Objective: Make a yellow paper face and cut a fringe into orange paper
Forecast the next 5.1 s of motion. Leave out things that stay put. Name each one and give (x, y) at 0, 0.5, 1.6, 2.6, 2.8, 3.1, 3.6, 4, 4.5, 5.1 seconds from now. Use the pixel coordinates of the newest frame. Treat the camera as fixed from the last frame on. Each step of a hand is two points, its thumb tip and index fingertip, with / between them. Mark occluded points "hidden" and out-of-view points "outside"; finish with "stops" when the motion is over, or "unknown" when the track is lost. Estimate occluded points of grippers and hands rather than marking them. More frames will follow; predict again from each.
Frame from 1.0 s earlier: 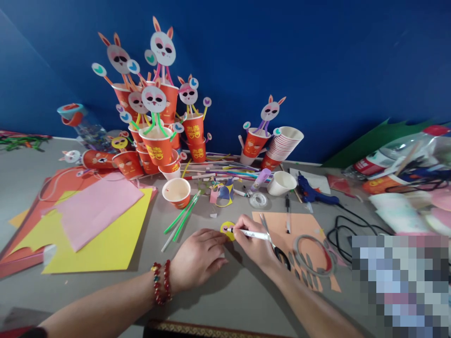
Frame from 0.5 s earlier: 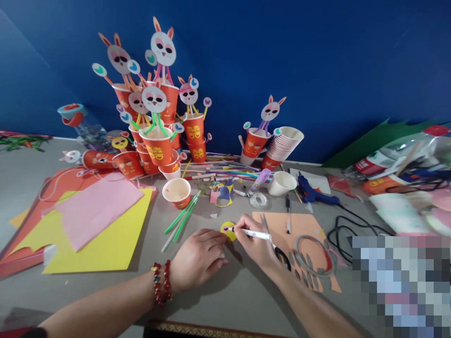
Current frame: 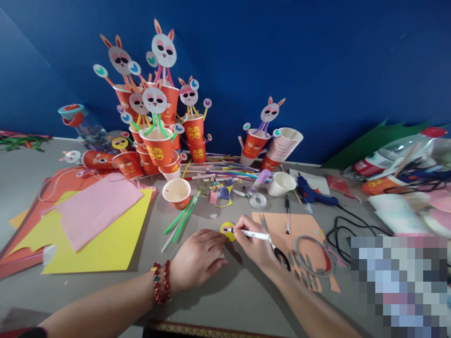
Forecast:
white marker with black cap: (251, 234) (252, 234) (259, 228) (255, 233) (255, 233) (255, 234) (255, 235) (255, 235) (266, 255) (251, 261)
left hand: (227, 260)/(225, 259) (227, 261)/(226, 259) (227, 261)/(226, 259) (226, 261)/(229, 257) (226, 261)/(227, 257) (227, 261)/(229, 256) (227, 261)/(225, 259) (227, 261)/(225, 259) (226, 258)/(229, 250) (228, 268)/(234, 258)
right hand: (237, 227)/(240, 235) (237, 227)/(240, 235) (243, 222)/(242, 223) (242, 233)/(242, 237) (241, 233)/(242, 237) (241, 233)/(240, 236) (239, 233)/(239, 237) (239, 233)/(239, 238) (244, 250)/(245, 252) (233, 261)/(233, 264)

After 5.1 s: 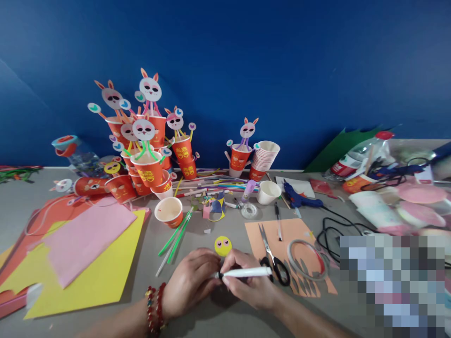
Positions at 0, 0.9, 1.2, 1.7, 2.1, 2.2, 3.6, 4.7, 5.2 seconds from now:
white marker with black cap: (245, 273) (243, 278) (237, 253) (230, 218) (224, 221) stops
thin black pen: (278, 224) (278, 224) (278, 224) (282, 218) (300, 227) (284, 230) (250, 245) stops
left hand: (222, 282)/(227, 272) (225, 299)/(220, 292) (219, 269)/(218, 274) (217, 224)/(213, 222) (219, 274)/(228, 265) (221, 278)/(229, 269) (222, 276)/(223, 266) stops
right hand: (226, 275)/(227, 278) (229, 273)/(232, 295) (268, 240)/(252, 251) (279, 218)/(277, 207) (285, 214)/(274, 213) (268, 228)/(258, 219) (231, 243)/(233, 249) stops

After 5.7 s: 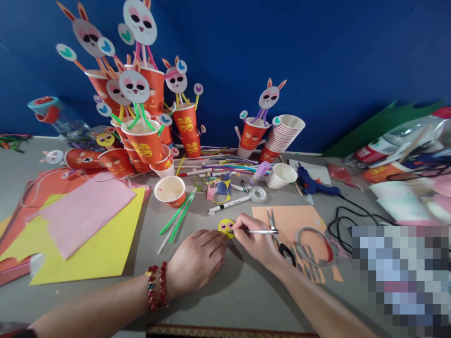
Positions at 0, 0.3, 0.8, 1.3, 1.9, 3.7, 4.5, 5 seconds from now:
thin black pen: (258, 232) (257, 231) (259, 229) (262, 228) (259, 230) (321, 208) (304, 227) (295, 237)
black pen cap: hidden hidden hidden hidden hidden hidden (248, 192) (261, 214)
right hand: (237, 228)/(239, 235) (238, 227)/(240, 235) (239, 225)/(242, 235) (240, 225)/(243, 234) (240, 225)/(242, 234) (304, 203)/(300, 205) (301, 220)/(291, 219) (285, 228)/(276, 225)

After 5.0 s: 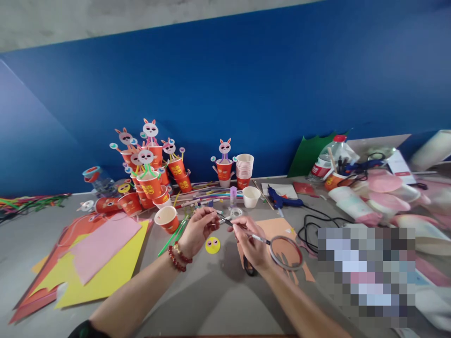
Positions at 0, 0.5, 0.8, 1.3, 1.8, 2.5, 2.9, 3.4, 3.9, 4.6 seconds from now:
thin black pen: (250, 234) (252, 237) (248, 237) (206, 223) (198, 223) stops
white marker with red end: hidden hidden hidden hidden hidden (235, 226) (234, 233) (227, 245) (257, 219) (227, 234)
black pen cap: (221, 218) (224, 231) (226, 236) hidden hidden hidden hidden hidden hidden hidden
left hand: (218, 213)/(216, 213) (222, 229)/(216, 231) (221, 234)/(216, 238) (202, 224)/(203, 219) unknown
right hand: (236, 225)/(232, 224) (238, 230)/(232, 233) (233, 230)/(228, 233) (243, 213)/(237, 210) (226, 225)/(223, 230) (223, 227)/(225, 234) (219, 233)/(224, 244) (209, 245)/(217, 256) (238, 219)/(240, 230) (216, 235)/(215, 237)

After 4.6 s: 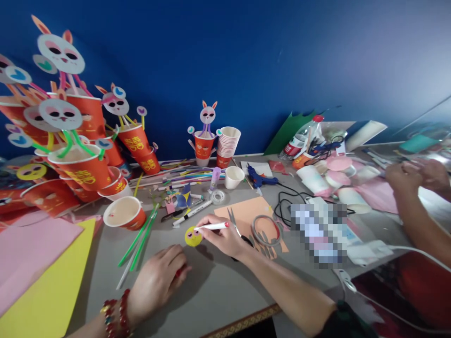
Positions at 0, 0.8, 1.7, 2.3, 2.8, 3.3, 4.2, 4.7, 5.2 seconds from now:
white marker with red end: (213, 226) (213, 229) (221, 232) (293, 222) (265, 201) (295, 225) (382, 291) (401, 301) (396, 295)
smartphone: (315, 233) (315, 233) (315, 233) (315, 233) (315, 233) (318, 237) (329, 253) (339, 258) (344, 260)
left hand: (187, 265)/(185, 269) (186, 267)/(195, 261) (188, 268)/(195, 264) stops
right hand: (199, 230)/(198, 230) (200, 230)/(195, 231) (209, 227)/(198, 222) (301, 227)/(288, 221) (269, 205)/(259, 197) (314, 252)/(339, 237) (336, 277)/(366, 269) (350, 286)/(380, 277) (334, 280)/(371, 266)

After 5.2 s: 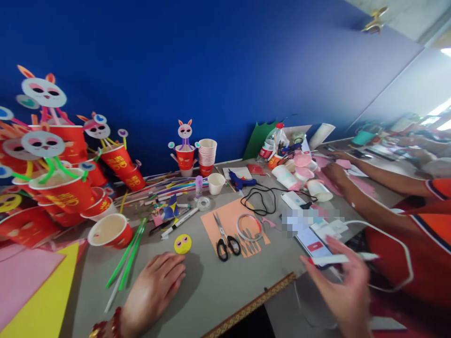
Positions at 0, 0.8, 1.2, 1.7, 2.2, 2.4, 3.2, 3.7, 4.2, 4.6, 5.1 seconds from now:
white marker with red end: (342, 258) (197, 232) (198, 234) stops
smartphone: (310, 240) (295, 228) stops
right hand: (301, 257)/(325, 239) (185, 235)/(186, 238) (187, 239)/(188, 244) stops

